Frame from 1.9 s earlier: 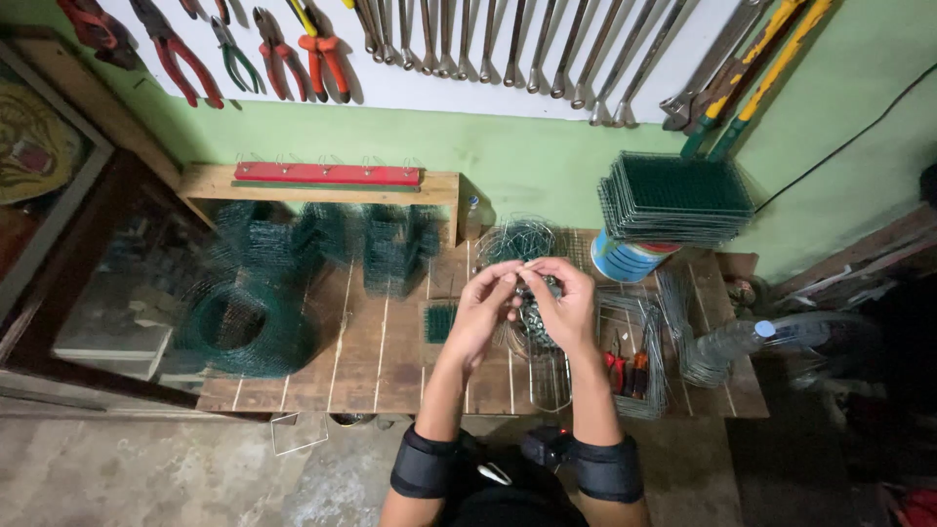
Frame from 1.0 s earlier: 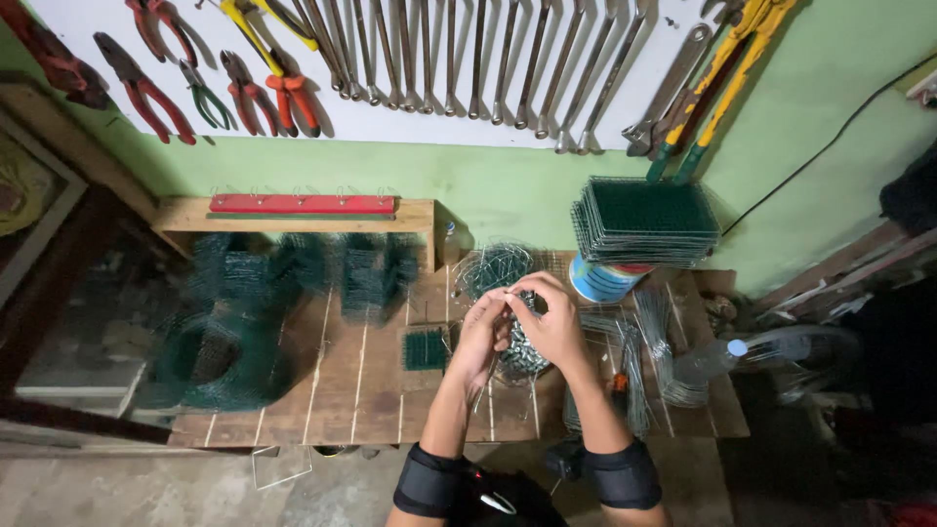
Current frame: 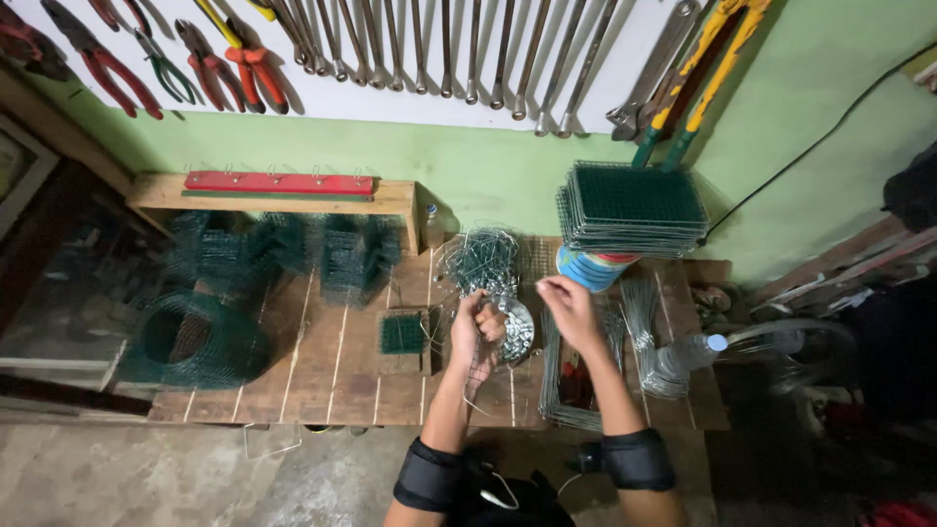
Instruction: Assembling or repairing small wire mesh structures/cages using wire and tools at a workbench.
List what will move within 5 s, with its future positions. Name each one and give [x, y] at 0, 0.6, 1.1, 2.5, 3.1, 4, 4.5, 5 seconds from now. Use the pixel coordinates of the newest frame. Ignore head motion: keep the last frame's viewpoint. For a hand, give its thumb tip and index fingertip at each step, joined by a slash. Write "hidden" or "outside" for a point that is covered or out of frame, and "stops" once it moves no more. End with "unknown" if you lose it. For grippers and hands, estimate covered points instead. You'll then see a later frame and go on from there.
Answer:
bent thin wire frame: [477, 356] [463, 356] [471, 367] [498, 387] [475, 352] [464, 354] [460, 351] [462, 337]
screwdriver with orange and black handle: hidden hidden [600, 371] [532, 270] [514, 252] [485, 242] [480, 239] [475, 241]
left hand: [477, 292]/[483, 296] [469, 289]/[476, 290] [470, 296]/[474, 293] [501, 305]/[504, 323] [482, 286]/[484, 307] [464, 278]/[476, 283] [452, 273]/[464, 277] [444, 266]/[456, 279]
right hand: [541, 288]/[536, 287] [560, 364]/[572, 355] [578, 377]/[595, 362] [515, 296]/[515, 287] [492, 275]/[498, 272] [464, 261]/[470, 261] [459, 258]/[465, 259] [456, 261]/[462, 259]

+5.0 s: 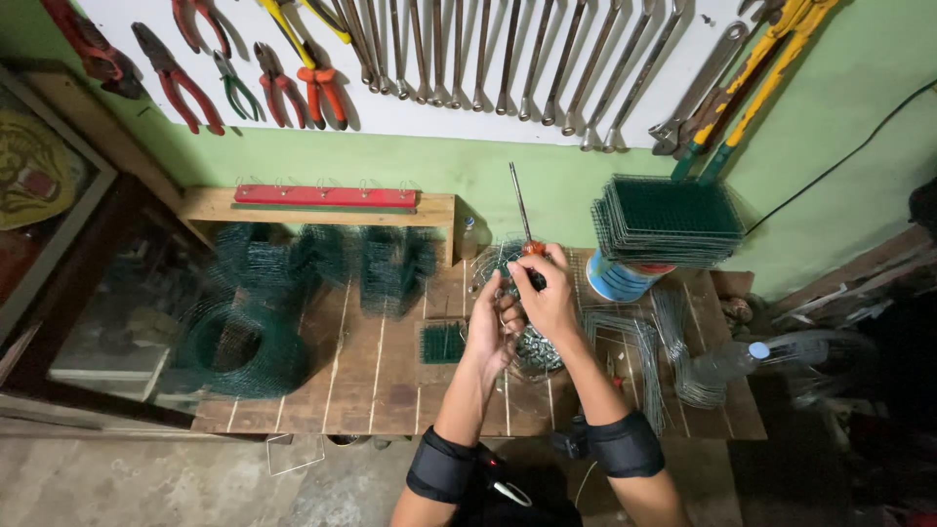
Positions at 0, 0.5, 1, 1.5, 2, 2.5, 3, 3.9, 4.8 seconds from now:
bent thin wire frame: [515, 340] [506, 345] [501, 350] [499, 352] [498, 355] stops
screwdriver with orange and black handle: [531, 247] [548, 291] [568, 304] stops
left hand: [494, 272]/[506, 285] [475, 281]/[484, 267] [480, 282]/[487, 261] [477, 285]/[485, 262] [479, 284]/[486, 265] [479, 286]/[484, 265] [478, 288]/[484, 270] stops
right hand: [513, 266]/[518, 265] [547, 293]/[545, 258] [566, 320]/[560, 288] [569, 322]/[561, 290] [569, 319]/[564, 288] [569, 318]/[565, 288] [567, 320]/[563, 292] [578, 310]/[549, 291] [582, 302]/[545, 286]

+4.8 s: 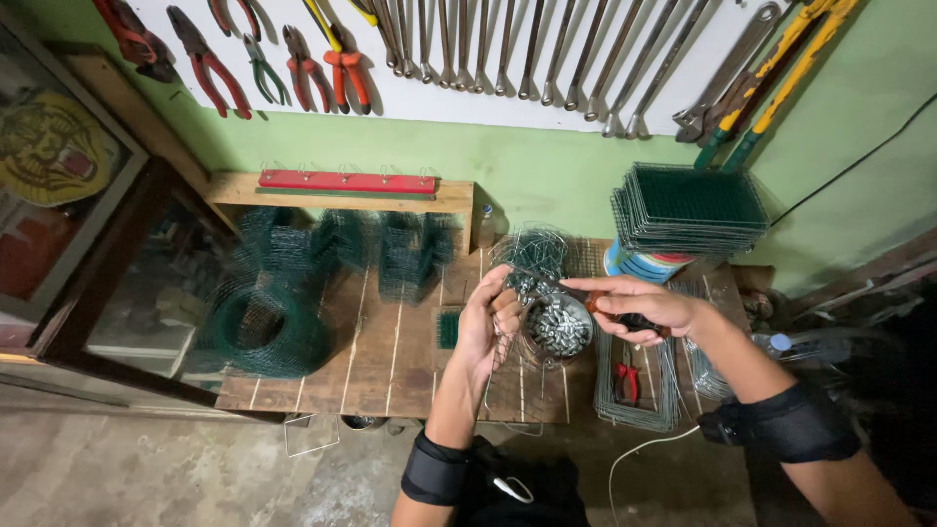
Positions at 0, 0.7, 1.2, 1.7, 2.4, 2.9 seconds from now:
bent thin wire frame: [511, 357] [512, 343] [515, 332] [503, 346] [520, 340] [529, 333]
right hand: [600, 302]/[562, 284] [600, 300]/[564, 281] [601, 298]/[566, 276] [603, 299]/[567, 277] [597, 291]/[564, 271] [574, 303]/[554, 267]

